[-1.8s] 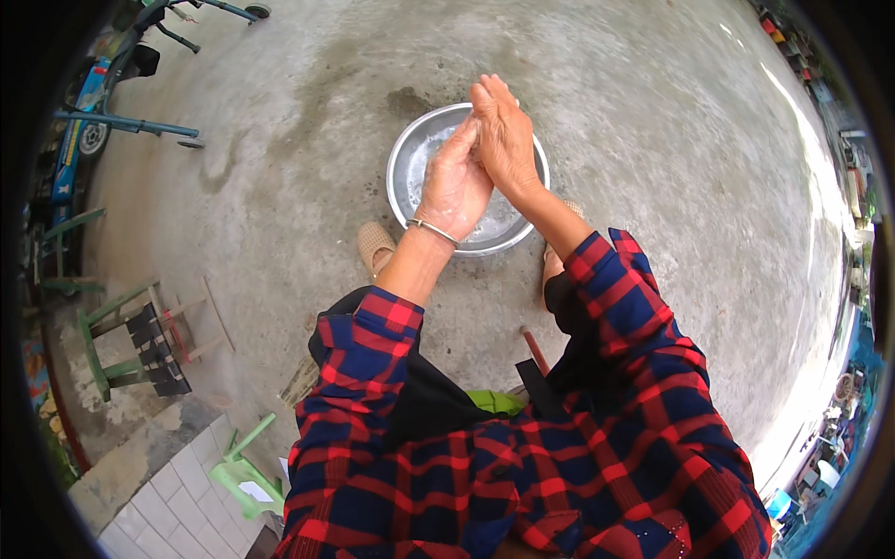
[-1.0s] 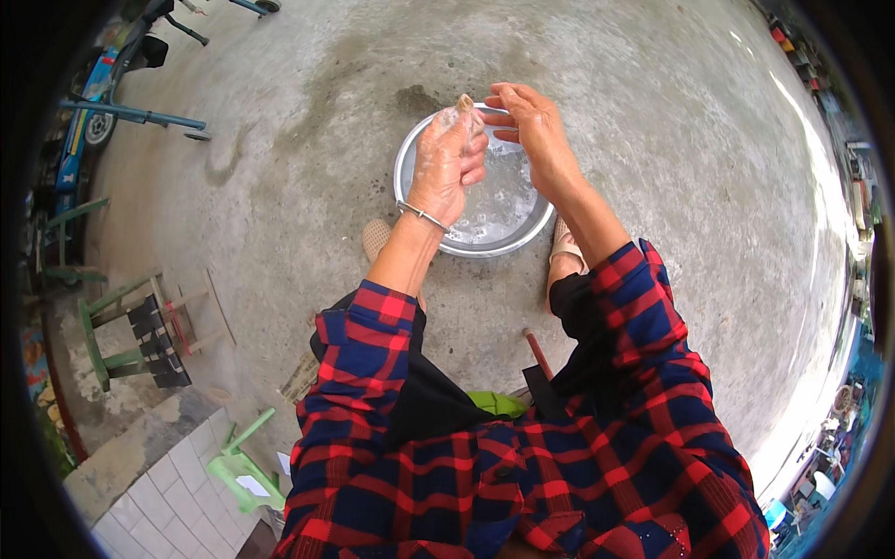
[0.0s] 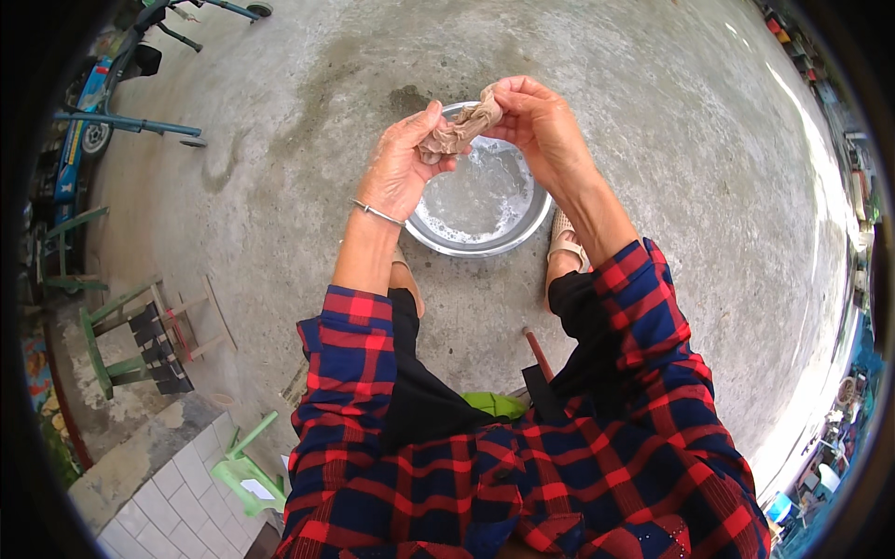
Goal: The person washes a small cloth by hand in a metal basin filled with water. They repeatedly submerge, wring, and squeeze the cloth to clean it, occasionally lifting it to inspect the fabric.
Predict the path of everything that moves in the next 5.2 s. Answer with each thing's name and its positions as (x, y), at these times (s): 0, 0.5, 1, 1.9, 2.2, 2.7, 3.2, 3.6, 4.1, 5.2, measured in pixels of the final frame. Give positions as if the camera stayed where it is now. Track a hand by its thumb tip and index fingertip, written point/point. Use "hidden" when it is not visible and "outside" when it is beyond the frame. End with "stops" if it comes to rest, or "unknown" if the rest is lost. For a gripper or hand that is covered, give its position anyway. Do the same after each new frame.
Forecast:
small beige cloth: (460, 129) (458, 134) (483, 133) (464, 126) (465, 134) (455, 142) (465, 137) (459, 144) (460, 139) (472, 145)
left hand: (436, 105)/(452, 118) (426, 109)/(443, 102) (430, 107)/(456, 109) (434, 113)/(445, 102) (454, 127)/(463, 109) (440, 114)/(448, 120) (448, 110)/(457, 109) (428, 121)/(441, 111) (421, 113)/(438, 117) (421, 103)/(455, 102)
right hand: (500, 88)/(497, 94) (489, 97)/(489, 102) (497, 94)/(485, 99) (504, 95)/(495, 83) (485, 119)/(478, 114) (474, 130)/(471, 136) (485, 121)/(478, 132) (472, 127)/(478, 135) (478, 108)/(476, 118) (477, 128)/(453, 81)

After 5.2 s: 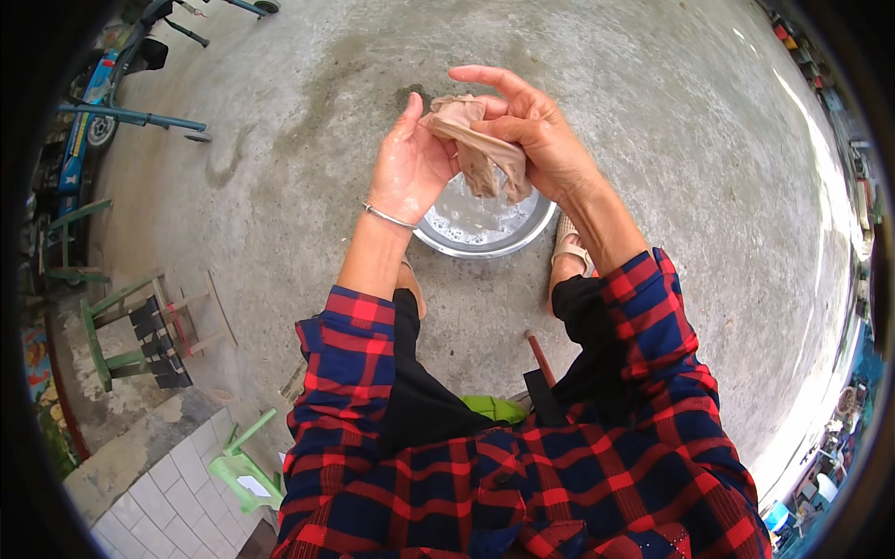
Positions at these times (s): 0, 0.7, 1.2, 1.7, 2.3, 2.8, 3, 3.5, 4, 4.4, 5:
small beige cloth: (477, 144) (427, 115) (427, 126) (423, 125) (413, 106) (438, 120) (452, 122) (463, 145) (463, 137) (461, 133) (467, 144)
left hand: (426, 101)/(460, 100) (350, 93)/(372, 82) (353, 88)/(382, 77) (350, 87)/(382, 72) (326, 90)/(355, 71) (414, 98)/(423, 86) (450, 117)/(450, 100) (441, 106)/(451, 110) (421, 101)/(430, 101) (428, 99)/(443, 100) (441, 106)/(460, 104)
right hand: (482, 126)/(458, 78) (490, 129)/(495, 124) (474, 177)/(471, 158) (479, 131)/(478, 128) (497, 126)/(499, 113) (477, 123)/(475, 97) (471, 122)/(474, 97) (479, 119)/(487, 118) (488, 103)/(492, 100) (490, 112)/(494, 100) (490, 117)/(482, 115)

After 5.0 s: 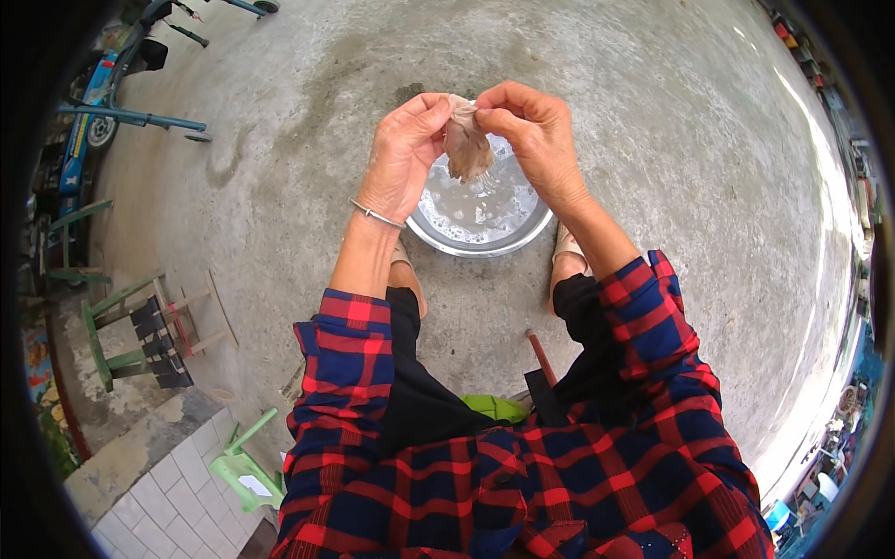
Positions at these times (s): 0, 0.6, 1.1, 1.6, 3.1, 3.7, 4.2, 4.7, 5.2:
small beige cloth: (466, 141) (469, 134) (488, 117) (492, 114) (445, 178) hidden hidden hidden hidden
left hand: (440, 103)/(459, 102) (451, 114)/(461, 109) (444, 108)/(445, 102) (434, 109)/(437, 100) (391, 101)/(419, 136) (434, 119)/(453, 142) (439, 112)/(456, 133) (431, 115)/(445, 139) (438, 112)/(455, 137)
right hand: (489, 114)/(481, 113) (506, 106)/(496, 103) (519, 83)/(514, 87) (513, 83)/(507, 88) (431, 161)/(445, 155) (440, 153)/(461, 163) (439, 150)/(462, 159) (436, 145)/(460, 154) (440, 162)/(458, 156)

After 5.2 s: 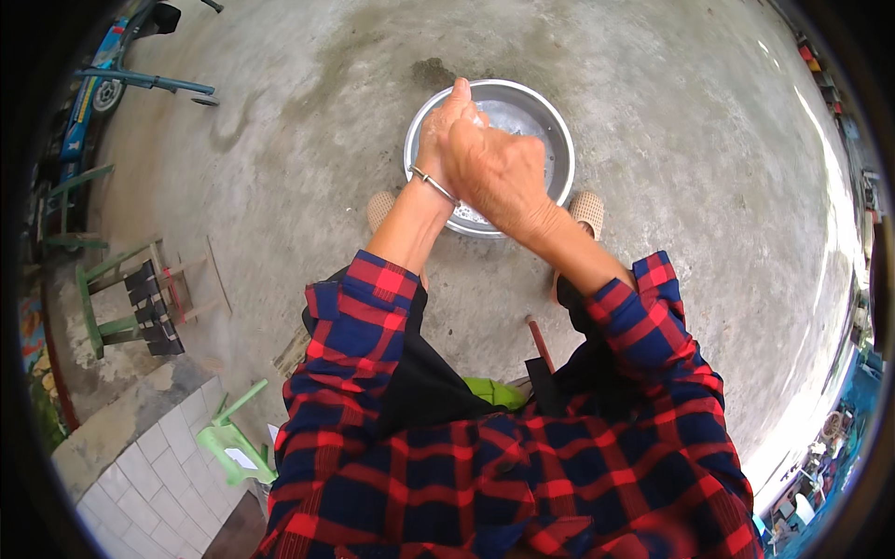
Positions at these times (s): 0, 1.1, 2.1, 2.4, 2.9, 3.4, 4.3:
small beige cloth: hidden hidden (477, 165) (476, 166) hidden hidden (481, 191)
left hand: (463, 82)/(478, 109) (458, 80)/(461, 116) (459, 71)/(472, 105) (455, 74)/(466, 106) (455, 78)/(469, 108) (452, 78)/(461, 112) (445, 87)/(459, 114)
right hand: (460, 132)/(480, 129) (468, 131)/(478, 127) (461, 117)/(484, 128) (459, 115)/(481, 124) (449, 121)/(476, 132) (451, 125)/(475, 134) (448, 130)/(475, 132)

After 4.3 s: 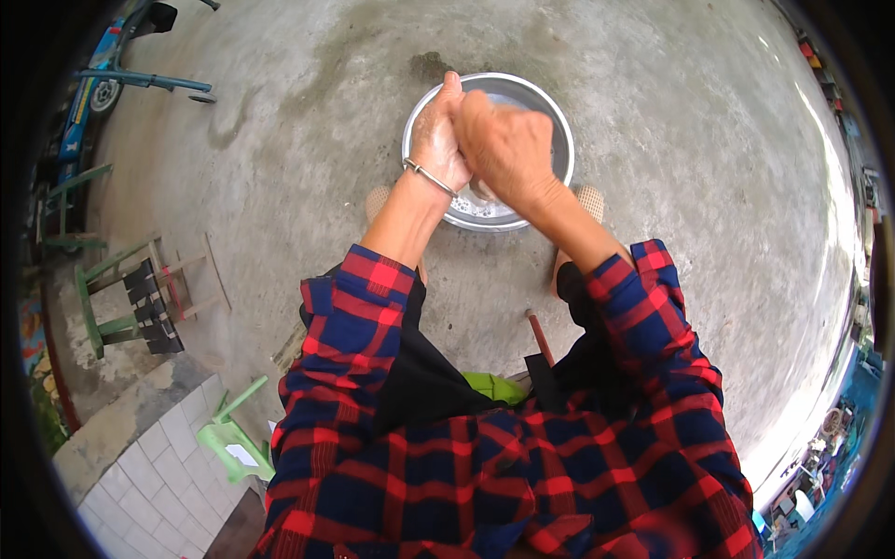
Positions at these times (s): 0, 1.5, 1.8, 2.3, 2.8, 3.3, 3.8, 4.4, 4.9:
small beige cloth: (480, 186) hidden (471, 187) (480, 174) (476, 155) (474, 157) (479, 154) (443, 108) (461, 140)
left hand: (443, 81)/(457, 108) (442, 74)/(453, 106) (445, 76)/(449, 110) (440, 81)/(451, 108) (459, 70)/(472, 95) (453, 69)/(470, 96) (450, 65)/(458, 104) (419, 62)/(432, 98) (445, 75)/(459, 102)
right hand: (446, 124)/(473, 126) (447, 116)/(470, 126) (452, 121)/(464, 129) (454, 117)/(474, 126) (466, 110)/(484, 118) (462, 114)/(479, 120) (479, 79)/(499, 99) (432, 127)/(460, 132) (444, 122)/(471, 136)

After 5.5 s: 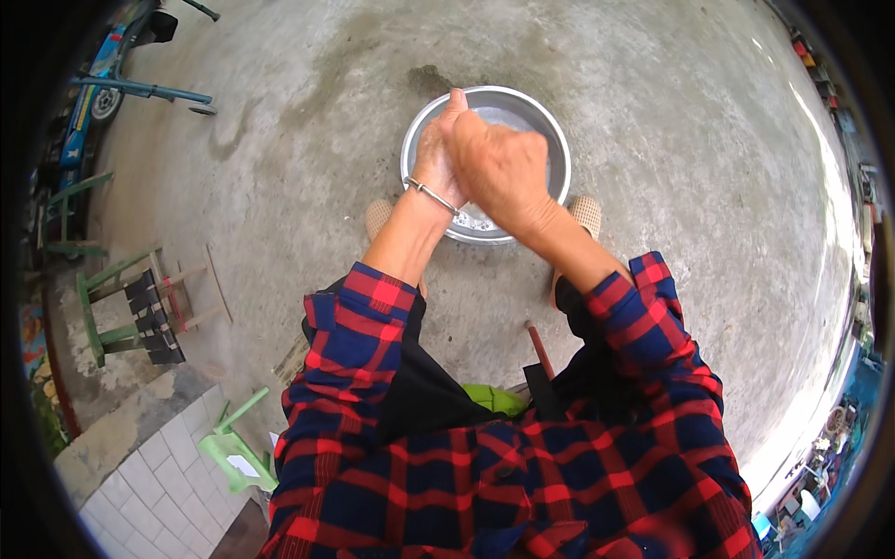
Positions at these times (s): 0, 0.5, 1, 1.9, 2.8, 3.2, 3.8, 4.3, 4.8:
small beige cloth: (478, 176) (489, 139) (458, 126) (502, 108) hidden hidden (485, 166) (484, 150) hidden
left hand: (452, 87)/(467, 116) (491, 75)/(506, 113) (406, 61)/(424, 76) (474, 86)/(496, 110) (477, 97)/(495, 125) (464, 101)/(485, 119) (468, 94)/(490, 117) (460, 101)/(487, 115) (464, 99)/(479, 117)
right hand: (453, 123)/(477, 138) (500, 74)/(505, 114) (485, 100)/(467, 147) (532, 55)/(513, 78) (464, 106)/(492, 112) (448, 115)/(479, 127) (465, 108)/(487, 104) (471, 90)/(504, 102) (456, 106)/(485, 117)

